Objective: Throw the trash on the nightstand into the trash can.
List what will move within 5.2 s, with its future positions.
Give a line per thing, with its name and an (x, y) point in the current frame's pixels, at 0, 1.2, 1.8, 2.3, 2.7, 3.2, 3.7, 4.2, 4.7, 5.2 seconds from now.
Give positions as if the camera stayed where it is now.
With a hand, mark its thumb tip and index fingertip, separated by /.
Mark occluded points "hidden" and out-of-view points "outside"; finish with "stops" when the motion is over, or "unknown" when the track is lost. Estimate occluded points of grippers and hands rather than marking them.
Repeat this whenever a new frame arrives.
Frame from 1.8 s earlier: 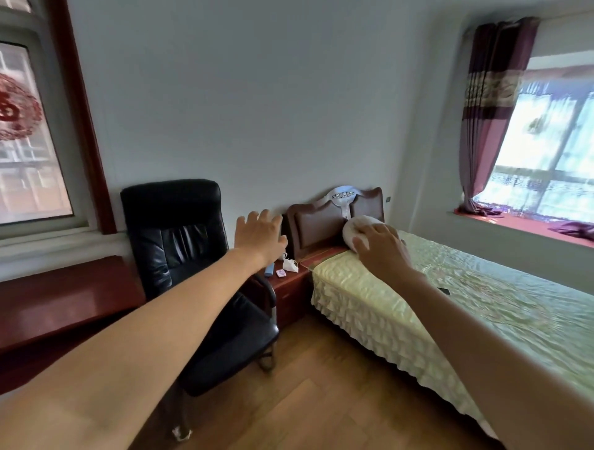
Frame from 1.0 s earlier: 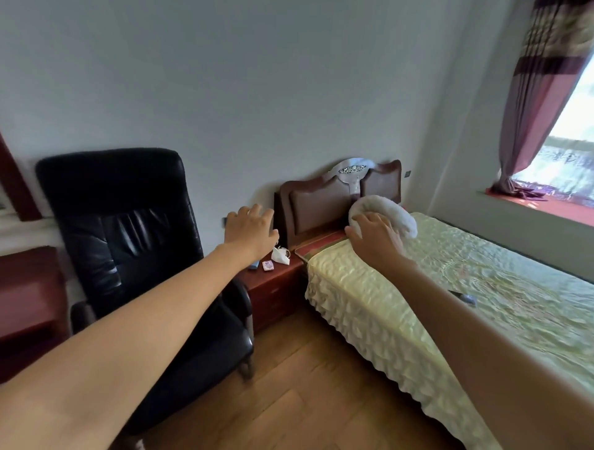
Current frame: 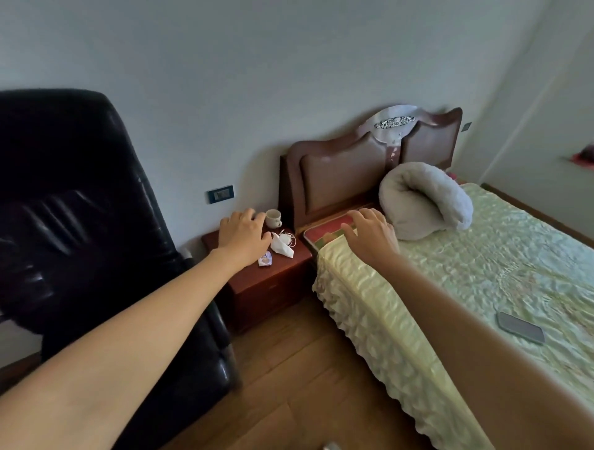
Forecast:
red snack wrapper: hidden (228, 233) (228, 233) (228, 233) (228, 233) (228, 235) (226, 234) (220, 222) (244, 245) (313, 351)
crumpled white tissue: (280, 247) (280, 247) (280, 247) (280, 247) (273, 245) (263, 227) (260, 225) (255, 208) (271, 229) (306, 306)
left hand: (269, 230)/(261, 213) (263, 201)/(254, 197) (253, 221)/(245, 219) (245, 242)/(236, 240) (238, 247)/(230, 243) (228, 245)/(217, 240) (227, 245)/(218, 241) (226, 234)/(215, 233) (256, 259)/(242, 262) (329, 359)/(316, 377)
right hand: (345, 223)/(351, 211) (300, 187)/(300, 185) (280, 209)/(277, 206) (278, 248)/(273, 237) (281, 249)/(273, 243) (265, 229)/(262, 228) (262, 228)/(259, 224) (257, 212)/(252, 206) (273, 231)/(264, 227) (305, 311)/(289, 310)

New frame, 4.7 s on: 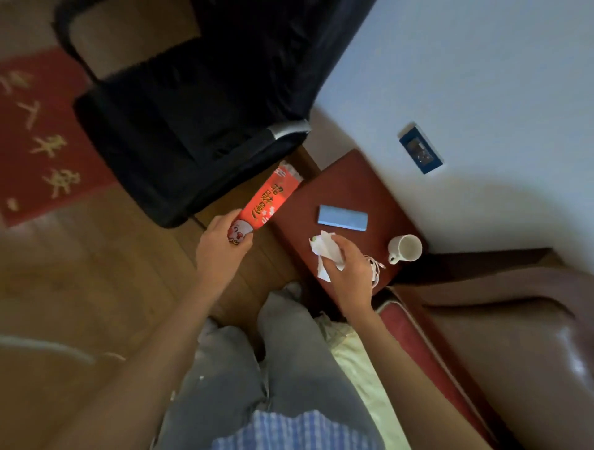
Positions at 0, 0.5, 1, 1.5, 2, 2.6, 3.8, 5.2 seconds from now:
red snack wrapper: (260, 208) outside outside outside outside outside outside outside
crumpled white tissue: (326, 252) (99, 327) outside outside outside outside outside outside
left hand: (250, 234)/(239, 211) outside outside outside outside outside outside outside
right hand: (324, 258)/(331, 238) (64, 345)/(74, 313) outside outside outside unknown

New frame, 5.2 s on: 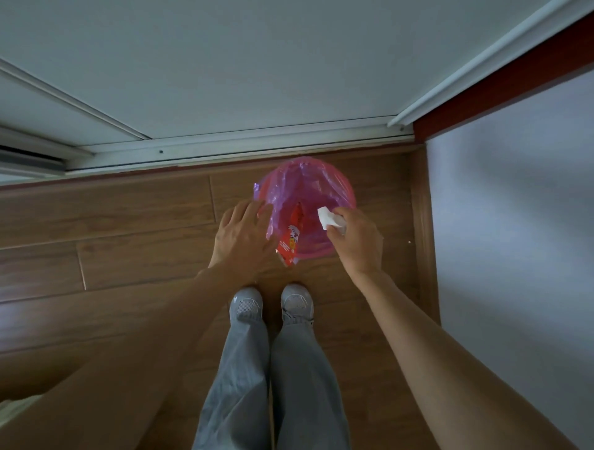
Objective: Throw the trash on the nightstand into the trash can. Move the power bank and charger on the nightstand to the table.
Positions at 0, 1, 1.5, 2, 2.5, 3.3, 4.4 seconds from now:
crumpled white tissue: (329, 219) (303, 219) (303, 219) (303, 219) hidden hidden hidden

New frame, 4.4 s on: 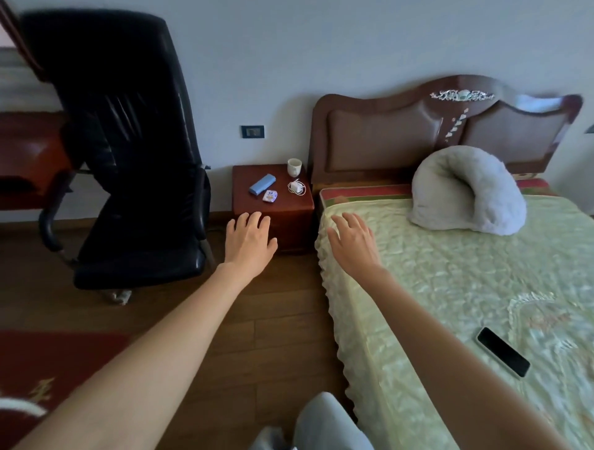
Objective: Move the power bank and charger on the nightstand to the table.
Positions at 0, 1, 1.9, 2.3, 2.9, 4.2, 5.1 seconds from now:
blue power bank: (263, 184) (263, 184) (263, 184) (263, 184) (263, 184) (265, 183) (254, 147)
white charger with coiled cable: (297, 187) (297, 187) (297, 187) (297, 187) (297, 187) (295, 188) (277, 137)
left hand: (274, 237)/(264, 217) (285, 158)/(276, 150) (271, 165)/(265, 161) (270, 180)/(263, 174) (268, 187)/(260, 180) (270, 186)/(262, 178) (261, 152)/(247, 141)
right hand: (331, 228)/(334, 217) (313, 145)/(314, 142) (298, 158)/(299, 159) (297, 176)/(298, 175) (296, 181)/(298, 176) (291, 193)/(298, 187) (274, 142)/(276, 136)

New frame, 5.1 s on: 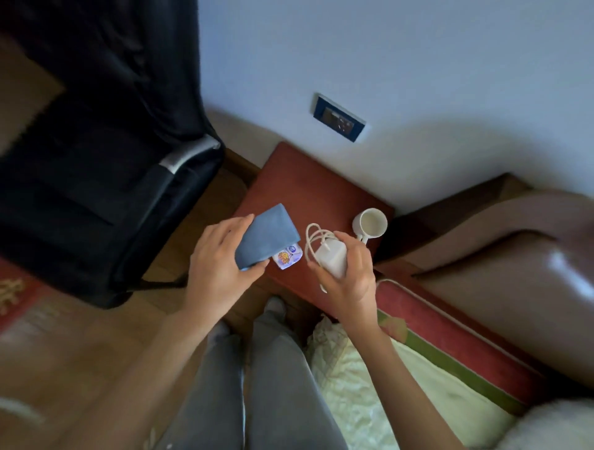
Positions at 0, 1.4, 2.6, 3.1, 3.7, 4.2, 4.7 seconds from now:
blue power bank: (255, 243) outside outside outside outside outside outside
white charger with coiled cable: (329, 255) outside outside outside outside outside outside
left hand: (264, 266)/(249, 219) outside outside outside outside outside outside
right hand: (311, 260)/(334, 237) outside outside outside outside outside outside

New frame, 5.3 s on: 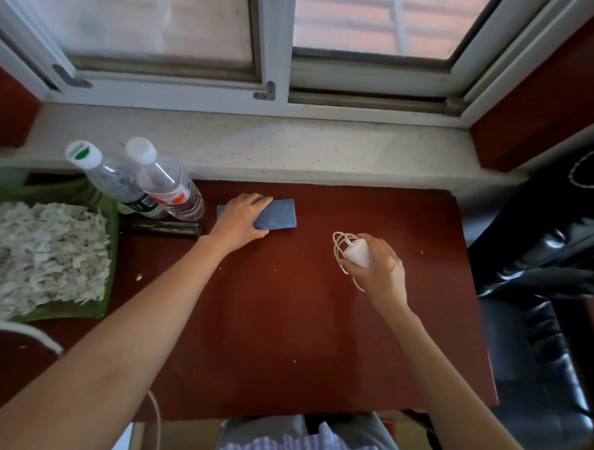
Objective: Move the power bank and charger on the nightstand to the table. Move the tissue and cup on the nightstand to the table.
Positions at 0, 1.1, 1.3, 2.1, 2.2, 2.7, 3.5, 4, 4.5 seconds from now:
white charger with coiled cable: (355, 253) (339, 217) (336, 213) (318, 208) (315, 209) (324, 208) (324, 208) (324, 208) hidden
left hand: (266, 232)/(268, 198) (268, 273)/(261, 245) (266, 288)/(258, 262) (262, 294)/(256, 266) (262, 293)/(256, 265) (265, 291)/(259, 265) (390, 434)/(398, 398) outside outside
right hand: (340, 259)/(358, 237) (332, 228)/(343, 206) (331, 224)/(340, 200) (313, 221)/(322, 199) (310, 221)/(320, 198) (337, 239)/(347, 220) outside outside outside

